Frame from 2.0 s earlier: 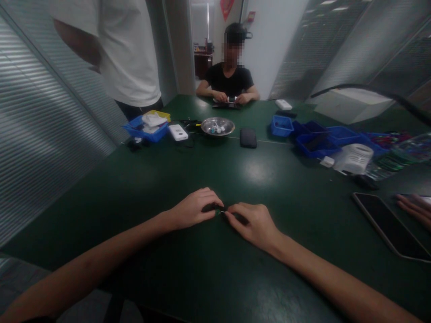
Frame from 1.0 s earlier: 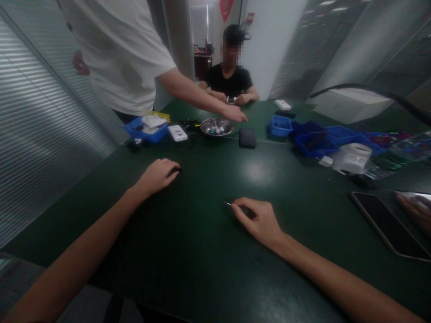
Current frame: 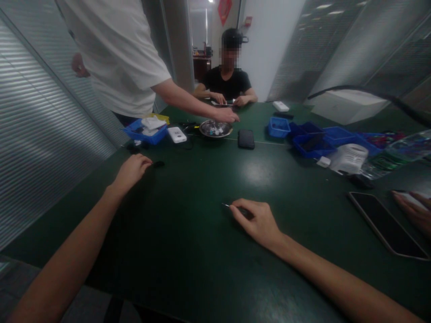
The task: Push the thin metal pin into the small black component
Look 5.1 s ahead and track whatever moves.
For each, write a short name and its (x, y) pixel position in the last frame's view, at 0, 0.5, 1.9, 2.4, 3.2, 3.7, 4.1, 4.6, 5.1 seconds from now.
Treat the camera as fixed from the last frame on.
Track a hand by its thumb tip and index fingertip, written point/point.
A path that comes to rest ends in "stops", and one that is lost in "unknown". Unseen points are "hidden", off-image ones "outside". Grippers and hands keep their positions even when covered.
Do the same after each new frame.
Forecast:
left hand: (151, 165)/(152, 165) (151, 161)/(151, 160) (155, 162)/(155, 159) (157, 162)/(157, 159) (160, 163)/(160, 161) (160, 162)/(159, 161) (160, 162)/(158, 163) (161, 165)/(164, 162) (161, 163)/(162, 158)

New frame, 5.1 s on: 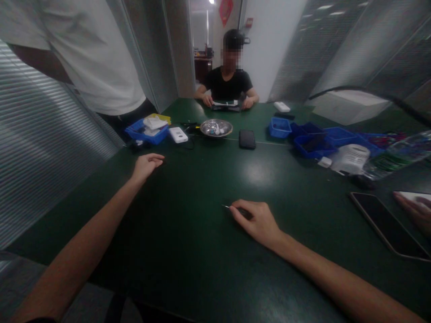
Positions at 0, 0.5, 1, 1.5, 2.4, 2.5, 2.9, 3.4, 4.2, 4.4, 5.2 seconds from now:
small black plastic component: (158, 163) (184, 177) (209, 206) (211, 207) (206, 199) (206, 198) (199, 193) (176, 167) (140, 158) (141, 158) (216, 200)
left hand: (163, 162)/(164, 158) (188, 181)/(189, 178) (215, 211)/(219, 208) (216, 214)/(220, 209) (211, 201)/(217, 199) (212, 199)/(216, 199) (205, 194)/(208, 199) (183, 168)/(187, 168) (148, 157)/(145, 155) (148, 157)/(147, 155) (216, 203)/(227, 198)
right hand: (233, 209)/(230, 212) (233, 207)/(230, 209) (229, 211)/(230, 215) (226, 209)/(226, 212) (232, 204)/(231, 207) stops

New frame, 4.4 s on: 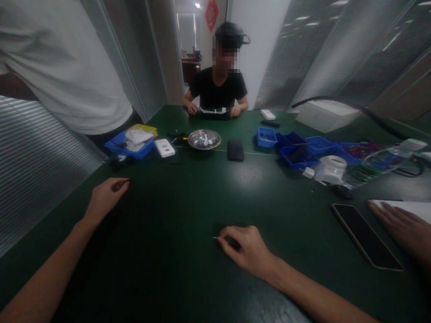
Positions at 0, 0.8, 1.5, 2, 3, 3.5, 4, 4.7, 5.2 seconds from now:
small screwdriver with dark handle: (229, 241) (229, 241) (226, 240) (229, 238) (231, 233) stops
small black plastic component: (120, 187) (203, 236) (203, 238) (188, 218) (126, 180) stops
left hand: (129, 185)/(127, 181) (203, 241)/(215, 234) (206, 245)/(215, 240) (190, 220)/(198, 213) (133, 181)/(132, 177) stops
right hand: (221, 240)/(221, 242) (222, 239)/(222, 242) (219, 240)/(218, 242) (222, 236)/(223, 238) (225, 233)/(221, 230) (225, 233)/(221, 230) (224, 233)/(220, 230) (238, 150)/(238, 149) (239, 142)/(239, 143)

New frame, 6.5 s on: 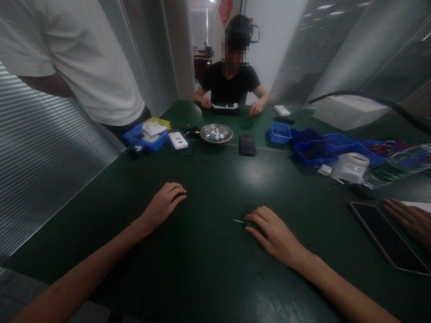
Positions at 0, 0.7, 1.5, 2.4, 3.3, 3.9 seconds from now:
small screwdriver with dark handle: (250, 223) (250, 224) (250, 224) (250, 225) (249, 230) (244, 232)
small black plastic component: (178, 196) (135, 177) (130, 177) (131, 177) (213, 222) (213, 223)
left hand: (184, 198)/(189, 194) (140, 178)/(141, 179) (127, 174)/(127, 170) (130, 175)/(129, 173) (222, 228)/(227, 223) (222, 229)/(226, 225)
right hand: (250, 228)/(244, 222) (249, 228)/(243, 221) (249, 228)/(243, 222) (250, 229)/(244, 222) (243, 231)/(238, 229) (235, 230)/(231, 229)

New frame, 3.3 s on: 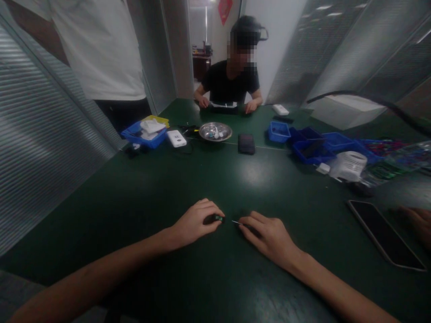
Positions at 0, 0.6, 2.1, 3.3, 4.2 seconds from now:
small screwdriver with dark handle: (249, 228) (242, 229) (234, 221) (239, 222) (244, 219)
right hand: (243, 228)/(238, 226) (236, 227)/(231, 227) (226, 221)/(227, 225) (230, 221)/(230, 226) (235, 218)/(234, 221)

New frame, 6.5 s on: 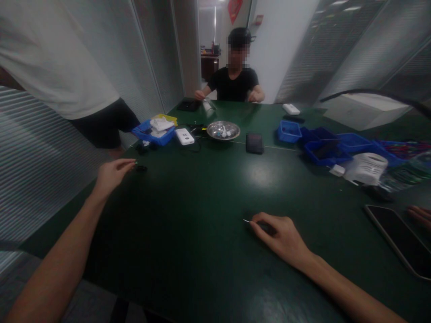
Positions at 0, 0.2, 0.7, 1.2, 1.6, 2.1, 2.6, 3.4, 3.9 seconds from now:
small screwdriver with dark handle: (263, 227) (263, 227) (263, 227) (263, 227) (263, 227) (261, 231) (257, 227) (255, 227) (252, 230)
small black plastic component: (141, 169) (141, 169) (141, 169) (142, 169) (146, 170) (229, 221) stops
tiny green circuit board: (135, 163) (137, 165) hidden hidden hidden (235, 220) (233, 220) stops
left hand: (135, 166)/(134, 161) (136, 167)/(135, 162) (140, 169)/(139, 165) (141, 166)/(139, 164) (155, 171)/(153, 170) (237, 226)/(238, 221) stops
right hand: (254, 225)/(252, 227) (254, 226)/(252, 227) (254, 225)/(252, 227) (254, 226)/(252, 227) (254, 226)/(252, 227) (254, 230)/(252, 230) (249, 228)/(248, 230) (246, 224)/(244, 227) (243, 227)/(242, 230)

